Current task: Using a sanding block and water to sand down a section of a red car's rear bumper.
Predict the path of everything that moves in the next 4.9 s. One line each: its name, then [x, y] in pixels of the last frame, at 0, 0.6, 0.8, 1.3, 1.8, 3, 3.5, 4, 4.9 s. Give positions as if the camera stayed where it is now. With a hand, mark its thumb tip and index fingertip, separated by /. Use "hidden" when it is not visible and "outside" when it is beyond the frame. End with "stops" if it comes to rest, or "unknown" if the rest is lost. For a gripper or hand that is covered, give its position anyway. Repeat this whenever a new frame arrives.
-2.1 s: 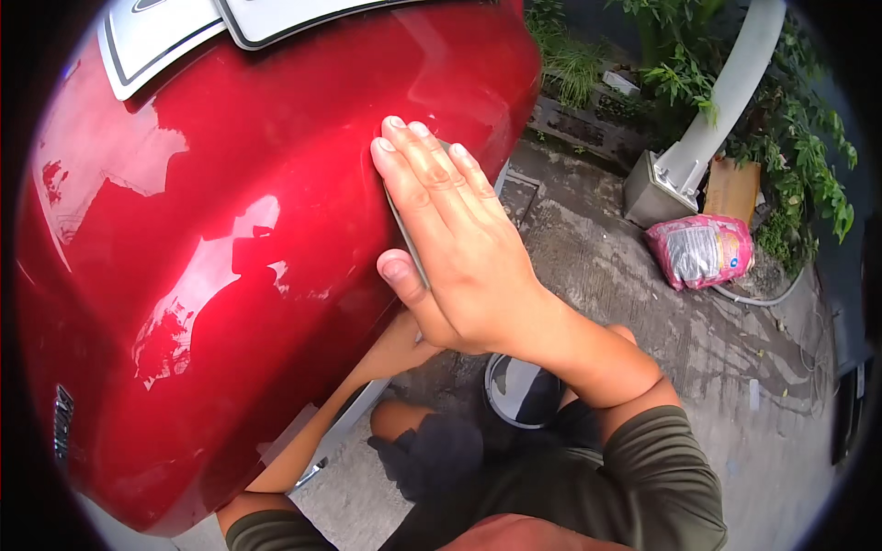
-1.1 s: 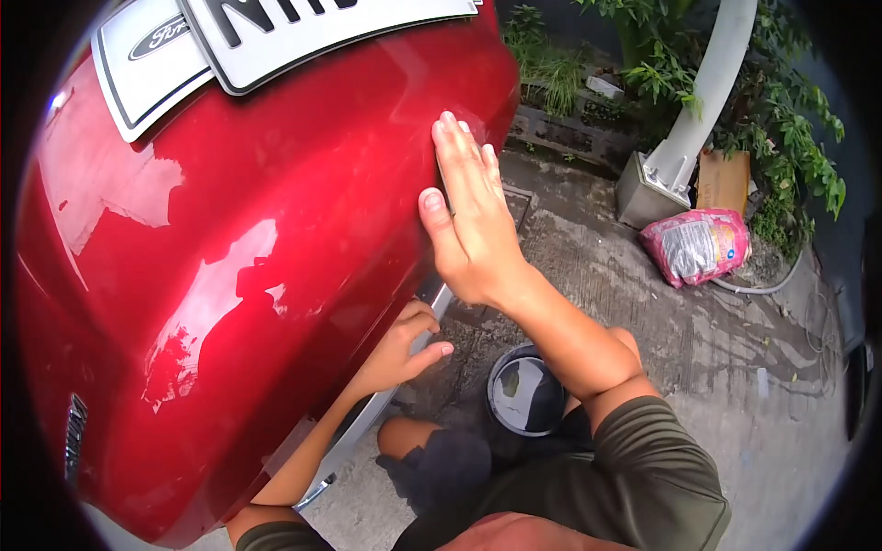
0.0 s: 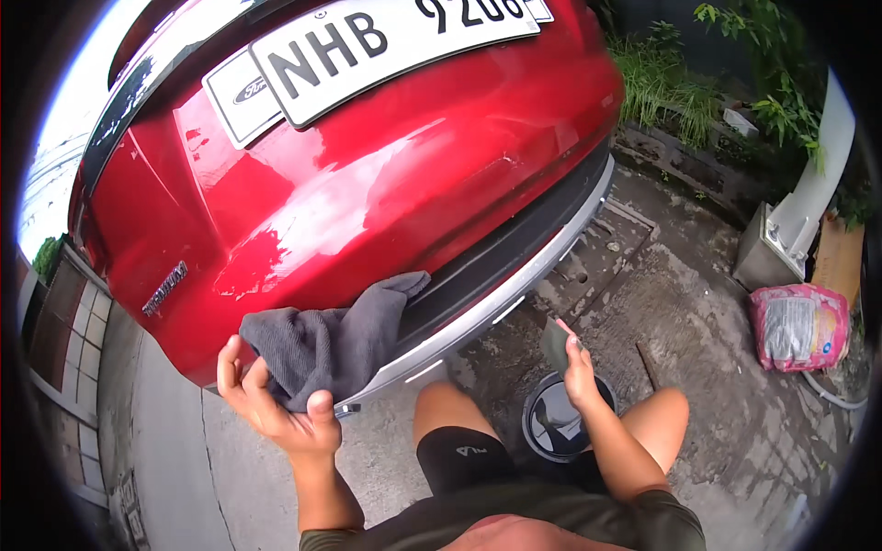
dark gray-green sandpaper sheet: [554, 346] [547, 370] [545, 371] [545, 369] [542, 419] [512, 199] [505, 158] [487, 157] [432, 189]
gray microfiber cloth: [328, 344] [324, 253] [345, 231] [517, 167] [350, 248] [433, 443] stops
left hand: [316, 384]/[265, 354] [363, 184]/[300, 179] [413, 218]/[326, 164] [522, 220]/[554, 187] [402, 252]/[348, 189] [487, 385]/[488, 359] [488, 318]/[493, 294] [487, 313]/[483, 293] [483, 318]/[474, 301]
right hand: [570, 336]/[555, 326] [567, 363]/[551, 356] [563, 363]/[546, 357] [561, 364]/[546, 355] [550, 418]/[539, 407] [510, 236]/[505, 174] [480, 204]/[495, 140] [462, 214]/[479, 144] [450, 221]/[429, 159]

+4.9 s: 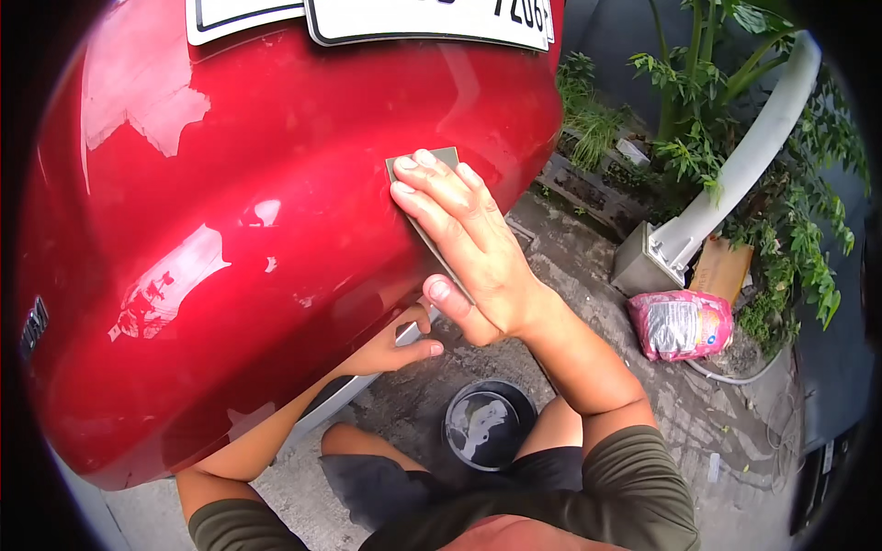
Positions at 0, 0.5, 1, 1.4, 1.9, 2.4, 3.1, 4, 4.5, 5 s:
dark gray-green sandpaper sheet: [429, 218] [419, 235] [420, 257] [497, 314] [487, 322] [439, 307] [505, 250] [511, 228] [443, 272] [429, 280]
left hand: [438, 356]/[420, 335] [441, 355]/[426, 335] [432, 356]/[420, 338] [399, 328]/[397, 322] [379, 322]/[376, 311] [388, 323]/[383, 315] [406, 335]/[388, 324] [503, 476]/[495, 458] [520, 452]/[513, 426] [527, 456]/[520, 428]
right hand: [451, 263]/[429, 178] [443, 288]/[424, 200] [442, 285]/[440, 200] [524, 320]/[511, 281] [448, 317]/[473, 305] [415, 278]/[449, 276] [459, 261]/[481, 241] [474, 235]/[503, 213] [405, 246]/[433, 227] [435, 236]/[469, 215]

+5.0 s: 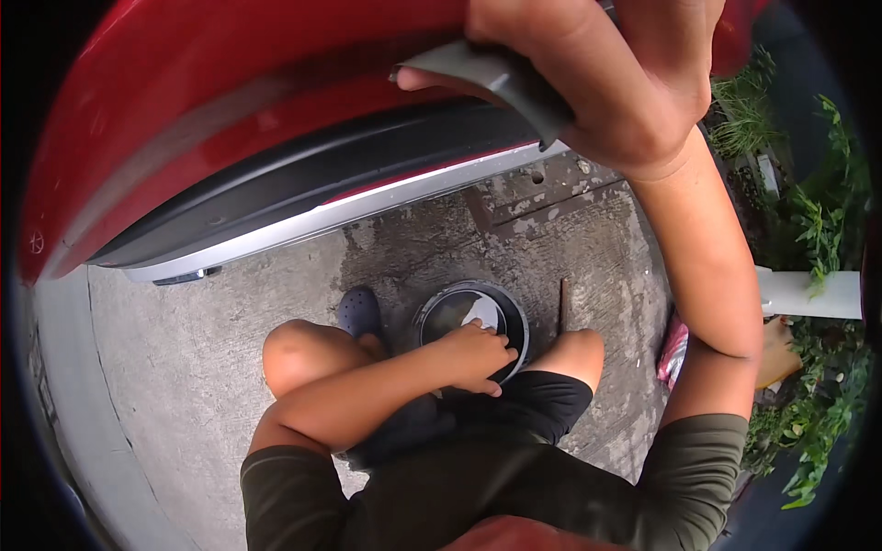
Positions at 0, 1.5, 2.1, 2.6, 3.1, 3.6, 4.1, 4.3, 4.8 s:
dark gray-green sandpaper sheet: [489, 77] [588, 81] [553, 178] [555, 225] [490, 274] [461, 318] [611, 85] [427, 103] [650, 90]
left hand: [487, 397]/[499, 360] [480, 370]/[491, 333] [514, 203]/[495, 199] [520, 240]/[517, 215] [494, 245]/[488, 232] [489, 263]/[475, 246] [497, 263]/[480, 250] [505, 268]/[487, 255] [508, 280]/[487, 268]
right hand: [533, 18]/[611, 7] [566, 95]/[622, 41] [563, 191]/[562, 156] [543, 234]/[551, 217] [483, 259]/[482, 253] [460, 311]/[461, 304] [605, 73]/[613, 53] [467, 102]/[462, 74] [614, 70]/[643, 60]

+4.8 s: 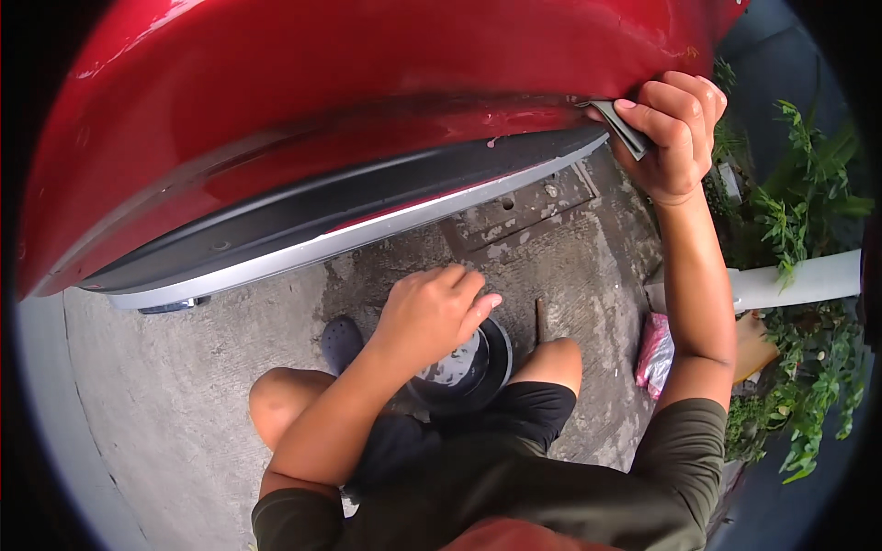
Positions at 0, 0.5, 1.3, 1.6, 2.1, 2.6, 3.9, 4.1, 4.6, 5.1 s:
dark gray-green sandpaper sheet: [620, 127] [520, 112] [536, 133] [518, 130] [536, 118] [622, 125] [541, 138] [616, 135] [542, 134] [484, 137]
left hand: [494, 303]/[473, 293] [482, 296]/[464, 284] [494, 309]/[471, 298] [483, 300]/[462, 293] [502, 314]/[489, 296] [481, 318]/[469, 302] [505, 328]/[487, 312] [498, 325]/[480, 310] [490, 319]/[473, 300] [498, 328]/[481, 308]
right hand: [588, 109]/[615, 102] [499, 91]/[522, 67] [547, 132]/[547, 100] [532, 108]/[565, 95] [533, 70]/[561, 68] [596, 104]/[631, 109] [546, 134]/[550, 107] [569, 113]/[604, 103] [515, 117]/[541, 95] [524, 117]/[555, 103]

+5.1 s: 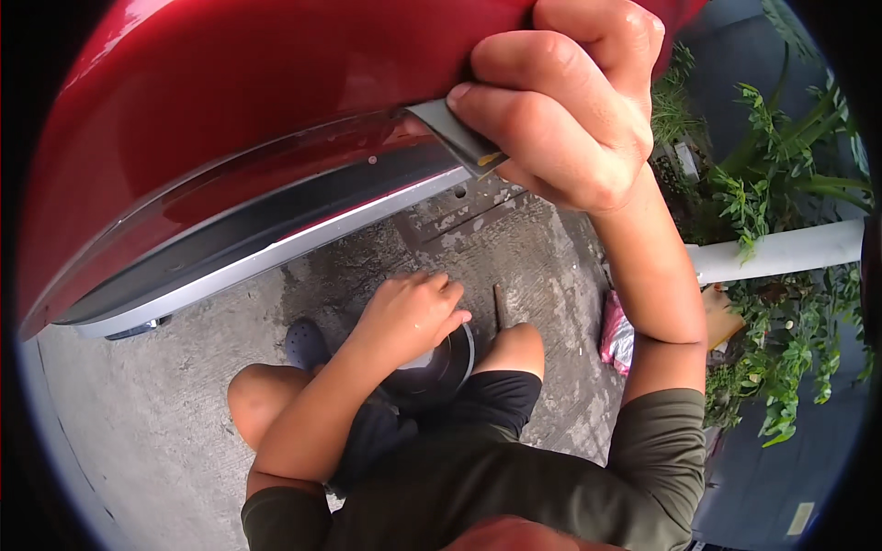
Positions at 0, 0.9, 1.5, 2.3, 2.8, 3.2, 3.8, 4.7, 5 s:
dark gray-green sandpaper sheet: [456, 135] [404, 151] [528, 127] [499, 140] [623, 122] [587, 120] [548, 117] [594, 118] [531, 124]
left hand: [466, 320]/[448, 301] [465, 317]/[448, 298] [448, 311]/[432, 289] [461, 319]/[445, 298] [454, 325]/[443, 298] [443, 324]/[432, 298] [443, 329]/[434, 305] [449, 320]/[438, 296] [434, 317]/[426, 292]
right hand: [496, 115]/[530, 102] [492, 130]/[494, 99] [490, 115]/[531, 93] [456, 123]/[503, 107] [596, 107]/[630, 105] [558, 109]/[590, 105] [540, 93]/[566, 96] [562, 100]/[597, 102] [483, 94]/[531, 105]

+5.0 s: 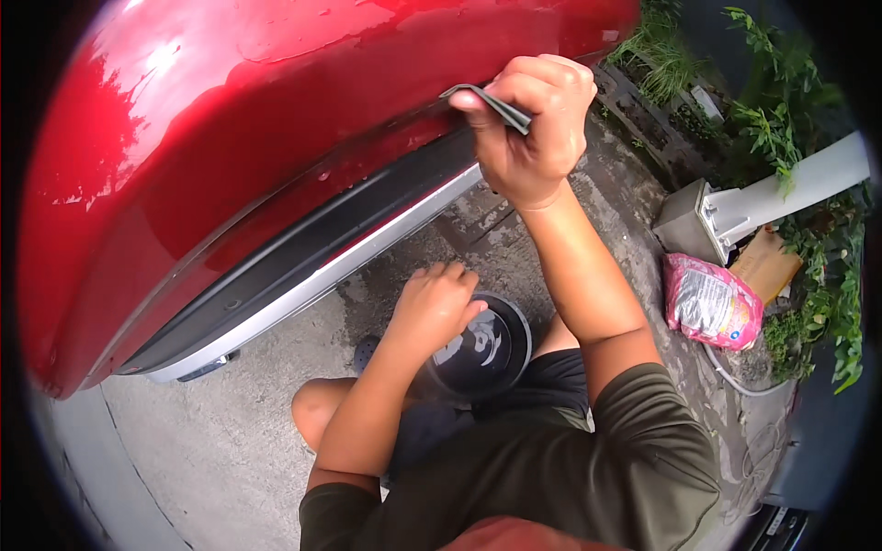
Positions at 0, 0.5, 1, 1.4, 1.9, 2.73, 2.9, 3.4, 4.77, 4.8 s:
dark gray-green sandpaper sheet: [496, 106] [574, 76] [521, 58] [573, 60] [590, 55] [530, 47] [358, 70] [589, 108] [528, 296] [531, 296]
gray microfiber cloth: [427, 430] [427, 430] [427, 430] [427, 430] [427, 430] [427, 430] hidden hidden [317, 205] [287, 223]
left hand: [480, 310]/[468, 287] [488, 302]/[480, 280] [473, 299]/[470, 275] [490, 292]/[481, 272] [481, 290]/[471, 270] [482, 282]/[471, 264] [491, 277]/[479, 260] [490, 337]/[469, 320] [335, 217]/[363, 175] [285, 249]/[307, 206]
right hand: [446, 94]/[489, 89] [528, 43]/[544, 66] [470, 27]/[507, 46] [548, 31]/[548, 49] [560, 6]/[571, 24] [479, 18]/[507, 37] [397, 14]/[440, 29] [581, 88]/[582, 106] [526, 287]/[528, 291] [526, 288]/[529, 292]

